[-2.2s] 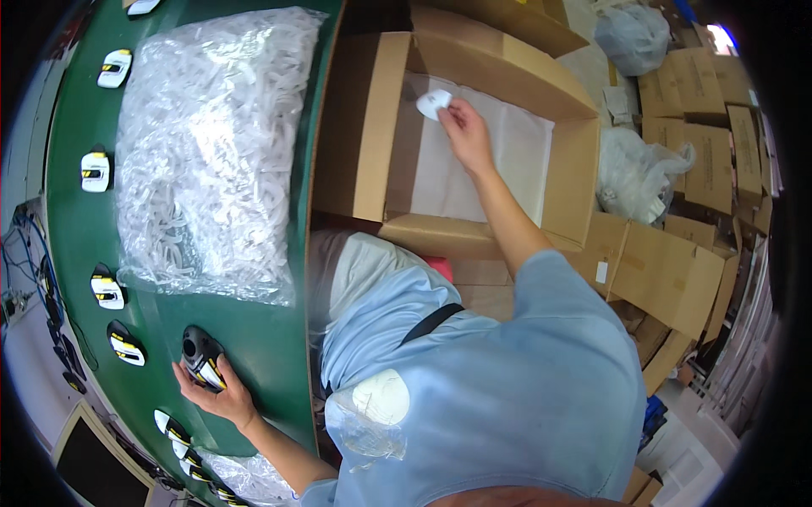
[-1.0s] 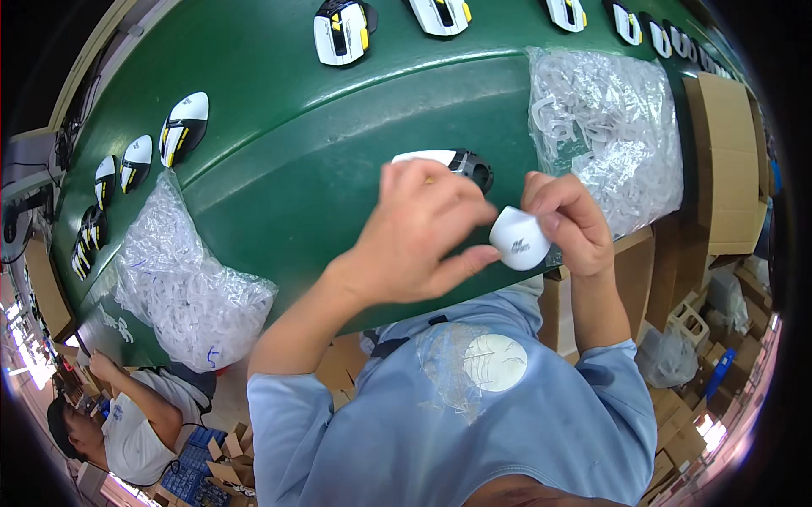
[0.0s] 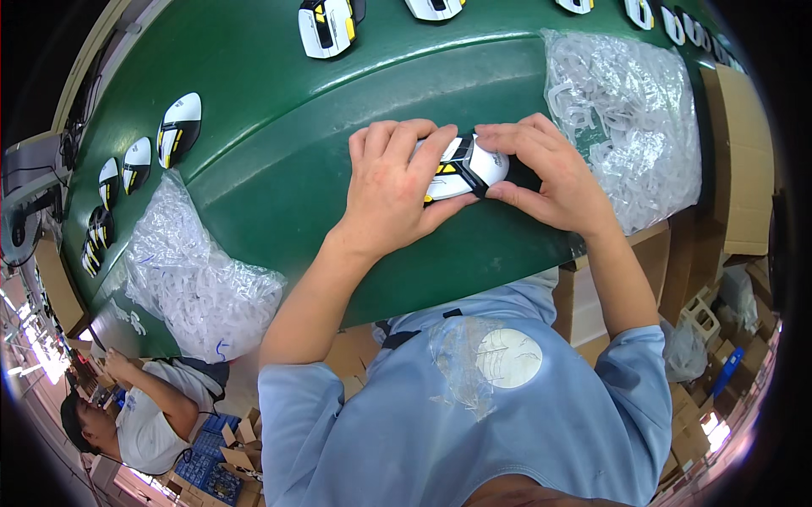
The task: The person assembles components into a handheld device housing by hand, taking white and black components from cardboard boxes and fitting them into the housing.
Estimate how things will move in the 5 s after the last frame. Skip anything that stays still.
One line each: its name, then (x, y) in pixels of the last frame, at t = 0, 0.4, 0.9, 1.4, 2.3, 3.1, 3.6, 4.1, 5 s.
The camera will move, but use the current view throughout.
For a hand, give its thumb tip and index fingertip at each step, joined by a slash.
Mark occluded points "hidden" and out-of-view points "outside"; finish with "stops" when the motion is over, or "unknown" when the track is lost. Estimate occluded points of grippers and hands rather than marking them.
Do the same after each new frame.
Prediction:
black, white and yellow mouse housing: (450, 167) (458, 168) (464, 168) (456, 171) (445, 160) (173, 146) stops
white mouse cover with logo: (490, 161) (493, 161) (496, 163) (500, 186) (493, 168) (194, 108) (194, 108) (194, 108) hidden
black, white and yellow mouse housing: (329, 25) (329, 25) (329, 25) (329, 25) (329, 25) (279, 31) (437, 167) (436, 174) (413, 159)
left hand: (462, 193)/(451, 130) (462, 193)/(454, 131) (467, 194)/(459, 129) (473, 187)/(467, 136) (462, 179)/(451, 127) (300, 38)/(242, 31) (432, 195)/(427, 129) (446, 197)/(443, 127) (406, 178)/(409, 126)
right hand: (498, 186)/(487, 142) (493, 187)/(477, 138) (502, 180)/(492, 143) (494, 164)/(481, 127) (626, 21)/outside (610, 120)/(612, 114) (482, 168)/(479, 156) (476, 184)/(470, 171) (433, 218)/(425, 183)

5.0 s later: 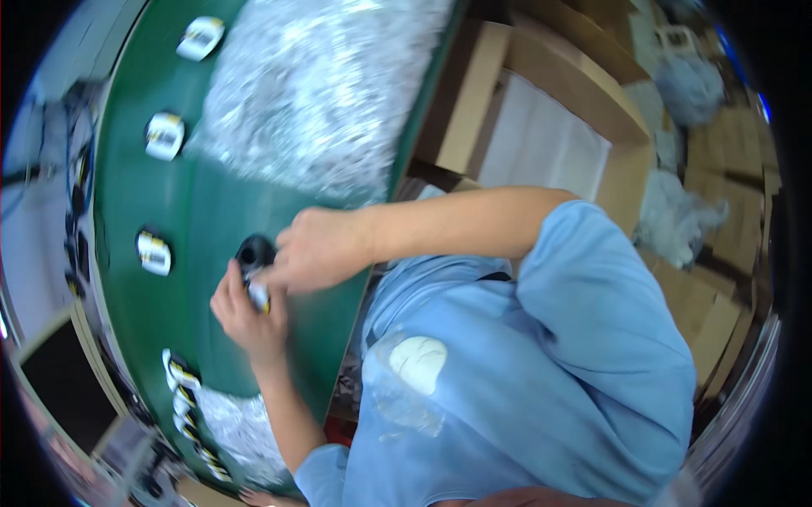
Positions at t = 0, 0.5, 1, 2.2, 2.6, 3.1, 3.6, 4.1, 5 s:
black, white and yellow mouse housing: (258, 270) (242, 288) (260, 273) (241, 286) (251, 275) (265, 267) (234, 292) (150, 365) (150, 365)
white mouse cover with logo: hidden hidden (546, 74) (259, 251) (262, 248) (275, 241) (236, 271) (139, 354) (139, 354)
black, white and yellow mouse housing: (154, 251) (154, 251) (154, 251) (154, 251) (154, 251) (154, 251) (154, 251) (154, 279) (260, 256)
left hand: (272, 280)/(232, 262) (253, 294)/(214, 276) (282, 279)/(236, 259) unknown
right hand: (298, 290)/(262, 284) (496, 105)/(492, 95) (552, 79)/(552, 75) (300, 243)/(250, 234) (305, 237)/(265, 225) (184, 245)/(169, 234) (152, 206)/(138, 202) (290, 100)/(287, 94) (320, 53)/(314, 51)

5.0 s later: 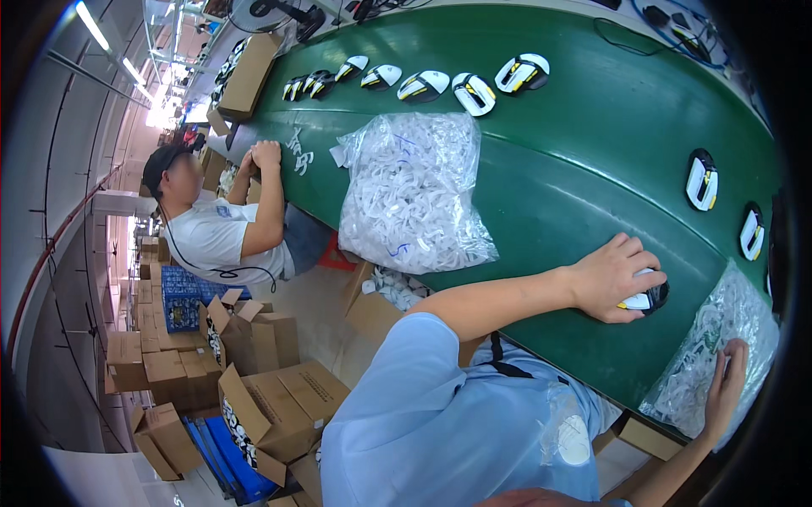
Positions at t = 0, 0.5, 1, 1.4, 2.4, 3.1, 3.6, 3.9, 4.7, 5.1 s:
black, white and yellow mouse housing: (641, 293) (640, 282) (645, 288) (652, 294) (650, 140) stops
black, white and yellow mouse housing: (702, 180) (702, 180) (702, 180) (702, 180) (684, 184) (653, 299) (654, 298) (657, 300) (692, 178) (678, 162)
black, white and yellow mouse housing: (751, 232) (751, 232) (751, 232) (751, 232) (751, 232) (751, 232) (751, 232) (751, 232) (751, 232) (727, 200)
small translucent plastic strip: hidden (672, 284) (641, 290) (641, 294) hidden hidden hidden hidden hidden hidden
left hand: (632, 314)/(659, 279) (622, 302)/(651, 253) (623, 305)/(657, 265) (624, 303)/(653, 272) (676, 204)/(670, 145) (623, 310)/(662, 273) (626, 309)/(660, 277) (627, 312)/(660, 278) (677, 184)/(677, 133) (722, 215)/(717, 168)
right hand: (723, 354)/(726, 350) (669, 307)/(676, 295) (649, 304)/(652, 297) (635, 329)/(648, 304) (711, 358)/(715, 352) (656, 310)/(660, 303) (656, 316)/(661, 306) (644, 328)/(659, 304) (706, 313)/(707, 308) (710, 323)/(714, 323)

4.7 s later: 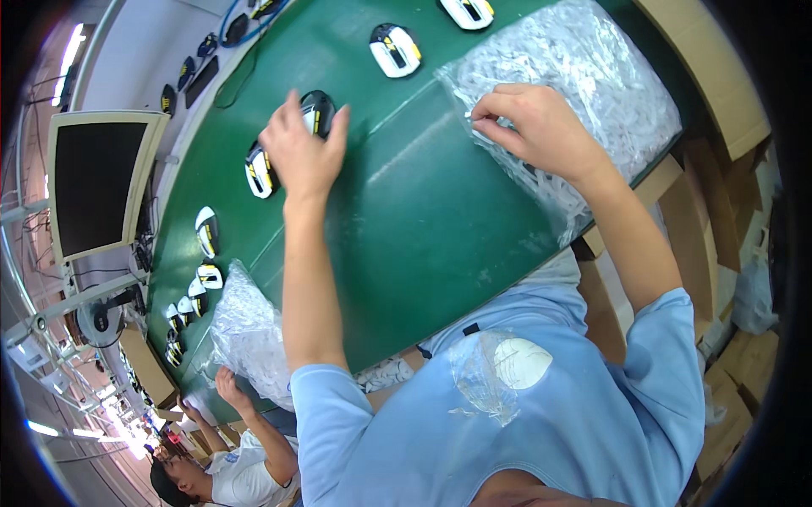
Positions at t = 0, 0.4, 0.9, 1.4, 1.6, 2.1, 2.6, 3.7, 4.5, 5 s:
black, white and yellow mouse housing: (312, 120) (284, 143) stops
black, white and yellow mouse housing: (395, 51) (377, 50) (410, 213) (420, 211) (420, 207) (421, 204) (413, 205) (321, 98) stops
black, white and yellow mouse housing: (467, 10) (467, 10) (467, 10) (467, 10) hidden hidden hidden (400, 34) (427, 201) (423, 202)
small translucent plastic strip: hidden hidden (436, 192) (426, 213) (423, 208) (416, 202) (416, 199) hidden hidden hidden
left hand: (350, 110)/(304, 90) (410, 53)/(366, 40) (432, 227)/(392, 177) (437, 226)/(405, 176) (436, 222)/(406, 173) (436, 222)/(401, 176) (425, 220)/(402, 181) (403, 52)/(364, 23) (449, 217)/(413, 164) (450, 217)/(417, 164)
right hand: (487, 123)/(483, 118) (504, 118)/(506, 113) (450, 178)/(434, 165) (440, 213)/(434, 206) (441, 210)/(433, 203) (438, 197)/(429, 190) (446, 220)/(421, 201) (506, 115)/(500, 106) (462, 196)/(451, 184) (453, 192)/(444, 184)

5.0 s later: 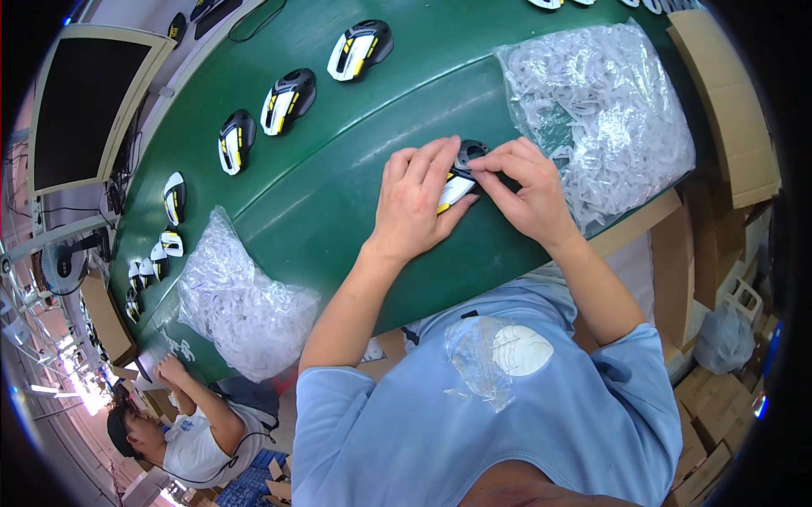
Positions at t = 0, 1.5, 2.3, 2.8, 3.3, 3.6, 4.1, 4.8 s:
black, white and yellow mouse housing: (458, 175) (382, 61) hidden hidden hidden hidden hidden hidden
left hand: (469, 198)/(452, 136) (497, 195)/(489, 144) (525, 182)/(507, 177) (401, 326)/(418, 321) (381, 315)/(388, 308) (350, 315)/(353, 336) (354, 312)/(366, 329) (355, 306)/(370, 304)
right hand: (483, 172)/(477, 162) (495, 209)/(485, 195) (498, 57)/(482, 59) (503, 308)/(492, 302) (368, 303)/(361, 289) (365, 258)/(370, 253) (373, 273)/(387, 270) (356, 290)/(366, 293)

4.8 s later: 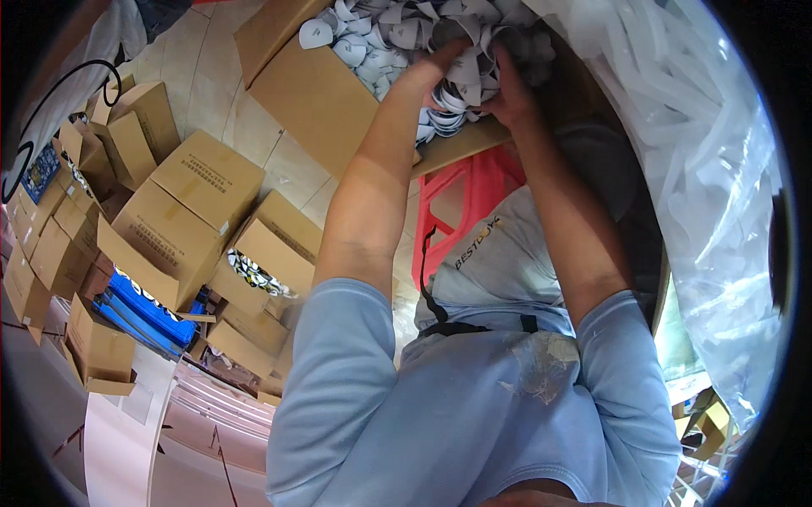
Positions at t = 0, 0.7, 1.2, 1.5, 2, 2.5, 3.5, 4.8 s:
bunch of white mouse covers: (467, 76) (455, 73) (446, 100) (552, 175) (543, 211) (564, 288) (541, 299) hidden
left hand: (472, 47)/(453, 52) (428, 60)/(440, 45) (441, 153)/(462, 96) (564, 308)/(586, 230) (529, 318)/(565, 233) (547, 368)/(605, 340) (565, 258)/(571, 247) outside
right hand: (498, 43)/(476, 46) (454, 58)/(453, 51) (494, 197)/(540, 131) (562, 343)/(629, 300) (539, 364)/(605, 324) (541, 392)/(587, 362) (529, 336)/(526, 326) (548, 43)/(523, 41)

